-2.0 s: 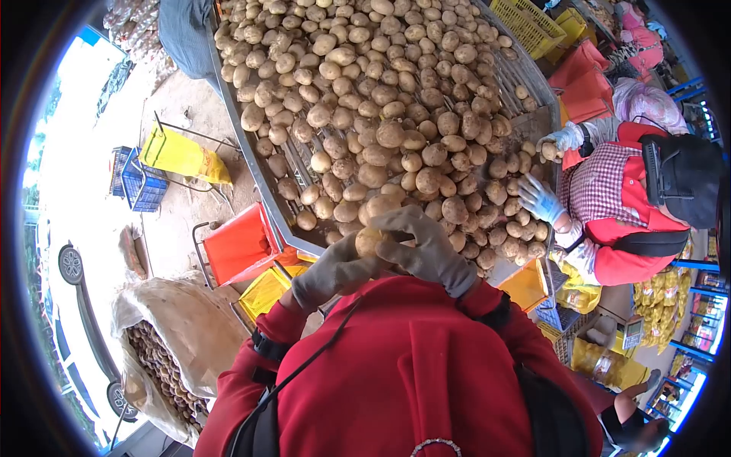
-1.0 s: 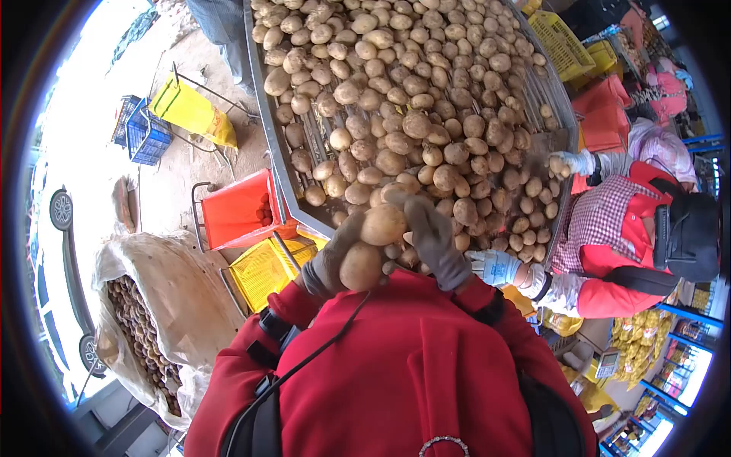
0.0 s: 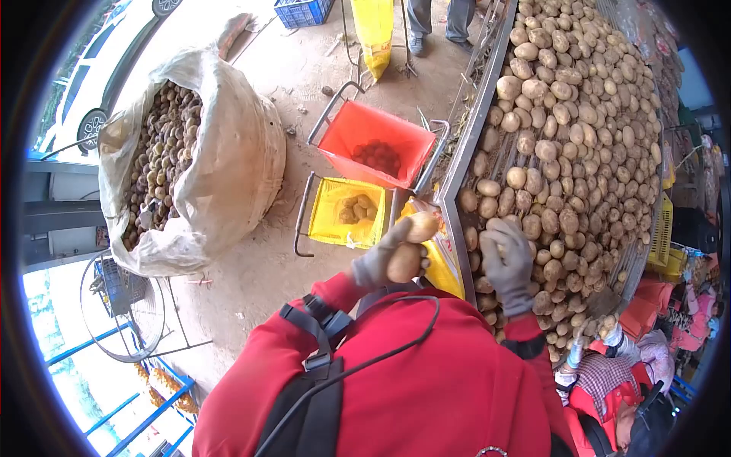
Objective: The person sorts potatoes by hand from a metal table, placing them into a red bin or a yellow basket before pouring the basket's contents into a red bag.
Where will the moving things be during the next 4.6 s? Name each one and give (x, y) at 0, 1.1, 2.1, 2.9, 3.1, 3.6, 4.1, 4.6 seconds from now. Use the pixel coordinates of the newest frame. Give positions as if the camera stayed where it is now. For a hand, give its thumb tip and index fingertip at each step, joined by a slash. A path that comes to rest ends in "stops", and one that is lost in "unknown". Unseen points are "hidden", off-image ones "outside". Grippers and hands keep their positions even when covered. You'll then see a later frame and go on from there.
oval tan potato: hidden (533, 267) (542, 279) (532, 291) (534, 294) (538, 301) hidden hidden
round muddy potato: hidden hidden hidden (579, 272) (576, 280) (572, 279) (560, 282) (515, 288)
left hand: (395, 218)/(426, 228) (527, 274)/(539, 254) (548, 292)/(546, 267) (543, 287)/(552, 266) (560, 294)/(565, 258) (561, 287)/(560, 276) (540, 299)/(564, 256) (511, 309)/(520, 274)
right hand: (487, 243)/(489, 236) (509, 323)/(507, 317) (559, 263)/(557, 255) (584, 286)/(578, 264) (584, 291)/(574, 269) (569, 294)/(574, 271) (567, 290)/(577, 274) (535, 265)/(537, 262)

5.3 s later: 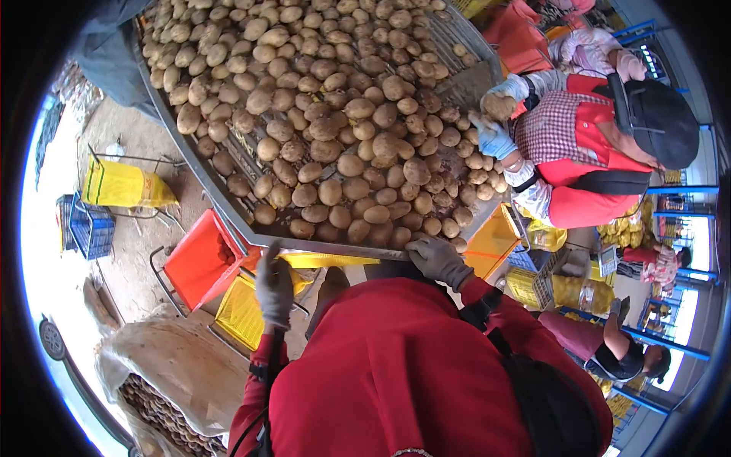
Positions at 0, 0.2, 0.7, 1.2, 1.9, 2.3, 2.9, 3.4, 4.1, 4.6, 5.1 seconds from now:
round brown potato: hidden hidden hidden (369, 195) (375, 225) (290, 323) hidden hidden hidden hidden hidden
brown potato: hidden hidden (391, 142) (381, 156) (359, 185) (275, 299) hidden hidden hidden hidden hidden
large oval brown potato: hidden hidden hidden hidden hidden hidden (426, 173) (440, 175) (401, 191) (391, 221) (237, 306)
left hand: (284, 262)/(274, 246) (375, 235)/(375, 215) (360, 210)/(353, 195) (374, 197)/(365, 178) (378, 209)/(371, 179) (288, 314)/(280, 297) (373, 221)/(372, 207) (407, 182)/(406, 176) (373, 192)/(378, 188) (387, 232)/(376, 196) (236, 319)/(233, 310)
right hand: (412, 251)/(409, 246) (424, 225)/(421, 216) (386, 156)/(390, 135) (392, 145)/(391, 135) (379, 179)/(351, 159) (408, 166)/(400, 159) (433, 180)/(437, 168) (450, 177)/(424, 170) (409, 199)/(398, 179) (399, 182)/(402, 187) (436, 246)/(432, 239)

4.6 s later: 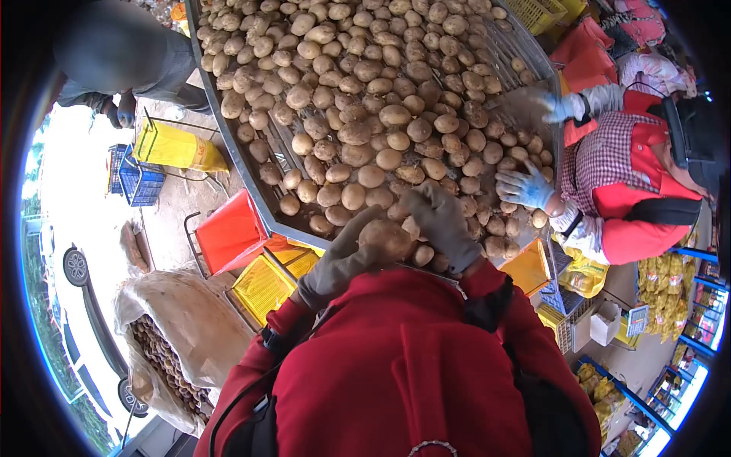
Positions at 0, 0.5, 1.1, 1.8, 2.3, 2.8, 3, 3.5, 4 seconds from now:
large oval brown potato: (385, 240) (252, 281) hidden hidden hidden hidden hidden hidden hidden
large round tan potato: hidden hidden hidden (387, 169) (360, 178) (344, 190) (335, 220) (253, 288) hidden
left hand: (372, 251)/(380, 210) (247, 292)/(247, 283) (411, 260)/(418, 244) (399, 230)/(396, 197) (340, 255)/(339, 247) (320, 232)/(324, 214) (339, 238)/(334, 208) (261, 288)/(234, 282) (329, 227)/(324, 196)
right hand: (409, 200)/(412, 205) (447, 272)/(445, 263) (447, 272)/(449, 262) (399, 126)/(397, 96) (362, 157)/(358, 132) (331, 207)/(322, 188) (336, 215)/(329, 197) (366, 227)/(361, 212) (416, 235)/(403, 215)

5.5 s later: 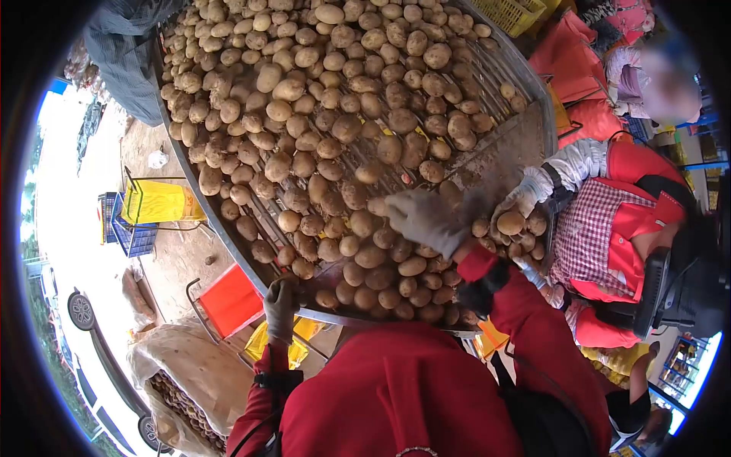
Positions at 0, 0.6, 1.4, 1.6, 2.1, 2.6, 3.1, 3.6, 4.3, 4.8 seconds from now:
large scarred brown potato: hidden hidden (325, 292) (322, 318) (321, 318) (328, 313) (340, 311) (355, 318) hidden hidden
left hand: (285, 281)/(293, 279) (275, 283)/(286, 276) (301, 300)/(295, 291) (306, 326)/(294, 322) (303, 330)/(290, 312) (312, 323)/(303, 319) (317, 307)/(315, 294) (339, 318)/(333, 310) (295, 332)/(317, 319) (257, 348)/(245, 347)
right hand: (386, 209)/(387, 199) (340, 132)/(339, 121) (320, 319)/(313, 265) (313, 334)/(300, 302) (335, 293)/(305, 306) (323, 315)/(315, 296) (342, 334)/(327, 283) (356, 340)/(338, 290) (299, 327)/(287, 309) (342, 317)/(334, 304)

